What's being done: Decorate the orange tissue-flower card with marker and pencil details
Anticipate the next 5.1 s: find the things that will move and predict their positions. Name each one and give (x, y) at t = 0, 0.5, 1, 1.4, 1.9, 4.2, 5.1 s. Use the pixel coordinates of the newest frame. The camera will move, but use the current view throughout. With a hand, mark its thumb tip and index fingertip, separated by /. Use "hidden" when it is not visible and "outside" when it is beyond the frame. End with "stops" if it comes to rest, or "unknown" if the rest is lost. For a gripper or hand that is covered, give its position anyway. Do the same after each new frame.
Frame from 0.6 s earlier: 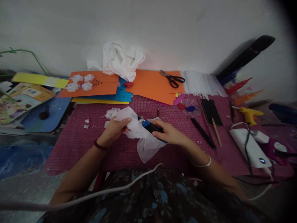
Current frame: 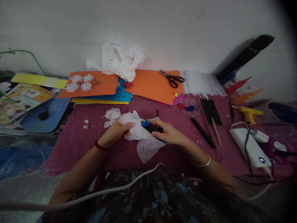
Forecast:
blue and black utility knife: (150, 126) (150, 126) (150, 127) (163, 116) (166, 114) hidden (175, 119)
folded white tissue strip: (132, 125) (133, 125) (133, 127) (130, 126) (129, 123) (163, 104) (143, 127)
right hand: (151, 134)/(148, 129) (152, 133)/(148, 127) (152, 134)/(150, 130) (163, 122)/(162, 120) (171, 114)/(168, 112) (169, 99)/(170, 99) (150, 127)/(149, 123)

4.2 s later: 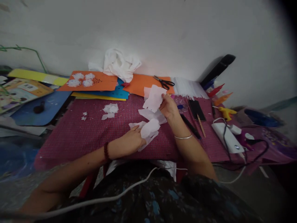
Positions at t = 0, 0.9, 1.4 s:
folded white tissue strip: (156, 98) (139, 116) (139, 114)
right hand: (161, 94)/(162, 95) (145, 114)/(144, 112) (145, 114)/(144, 116)

